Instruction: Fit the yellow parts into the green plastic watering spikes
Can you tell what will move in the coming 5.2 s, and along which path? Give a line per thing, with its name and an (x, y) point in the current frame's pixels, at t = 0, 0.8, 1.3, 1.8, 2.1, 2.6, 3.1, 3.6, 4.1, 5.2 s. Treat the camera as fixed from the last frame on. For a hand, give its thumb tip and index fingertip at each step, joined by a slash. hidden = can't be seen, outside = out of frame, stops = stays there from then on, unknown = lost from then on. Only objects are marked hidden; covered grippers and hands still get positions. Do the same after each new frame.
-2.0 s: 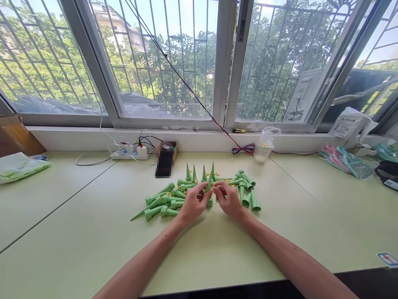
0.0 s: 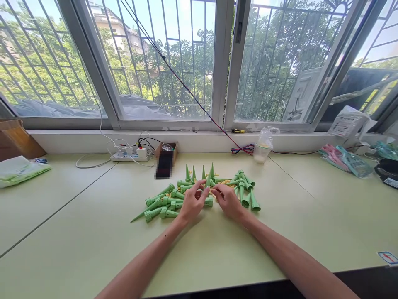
right hand: (212, 189)/(212, 196) (212, 189)/(216, 199) (209, 193)/(209, 190) (210, 192)/(212, 195) (212, 189)/(217, 198) (216, 186)/(221, 198) (214, 187)/(214, 193) (210, 192)/(209, 190) (211, 191)/(210, 195) (210, 192)/(209, 191)

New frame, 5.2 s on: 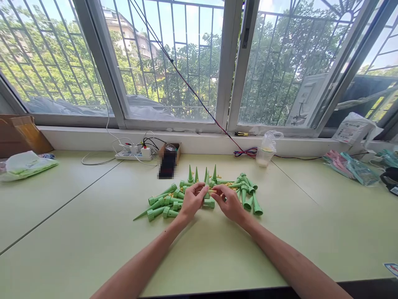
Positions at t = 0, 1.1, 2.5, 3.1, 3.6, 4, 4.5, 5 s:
right hand: (213, 194)/(212, 192) (214, 193)/(218, 200) (213, 193)/(211, 191) (214, 192)/(213, 195) (214, 192)/(216, 200) (215, 191)/(219, 201) (215, 190)/(218, 200) (212, 196)/(209, 193)

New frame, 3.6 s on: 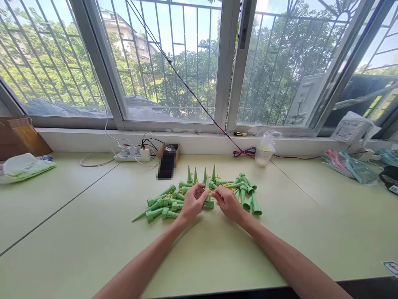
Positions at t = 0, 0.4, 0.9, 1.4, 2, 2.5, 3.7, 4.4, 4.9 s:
right hand: (213, 192)/(215, 200) (214, 191)/(218, 202) (214, 191)/(217, 201) (211, 197)/(208, 193) (212, 195)/(215, 200) (215, 192)/(218, 201) (211, 195)/(211, 191) (212, 195)/(217, 204) (213, 194)/(217, 204)

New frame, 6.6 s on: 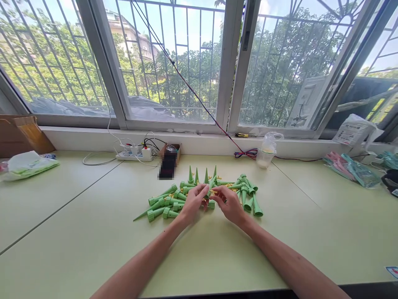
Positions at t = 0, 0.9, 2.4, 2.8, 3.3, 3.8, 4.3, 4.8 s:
left hand: (210, 186)/(213, 189) (215, 192)/(214, 187) (214, 189)/(213, 189) (214, 189)/(213, 189) (212, 188)/(213, 192) (212, 188)/(211, 194) (214, 189)/(211, 190) (216, 192)/(213, 187)
right hand: (211, 195)/(212, 193) (215, 192)/(218, 199) (216, 192)/(214, 194) (214, 194)/(212, 191) (214, 194)/(212, 191) (213, 195)/(211, 193) (215, 193)/(216, 200) (218, 190)/(218, 201)

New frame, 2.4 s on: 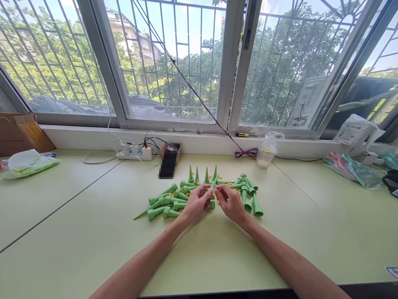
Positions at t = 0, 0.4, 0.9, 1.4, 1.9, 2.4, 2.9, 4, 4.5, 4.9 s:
right hand: (216, 191)/(214, 193) (215, 193)/(213, 191) (214, 194)/(212, 190) (213, 195)/(211, 192) (215, 192)/(216, 200) (218, 189)/(218, 200) (214, 194)/(214, 192) (219, 190)/(221, 200) (213, 194)/(214, 190) (215, 193)/(213, 190)

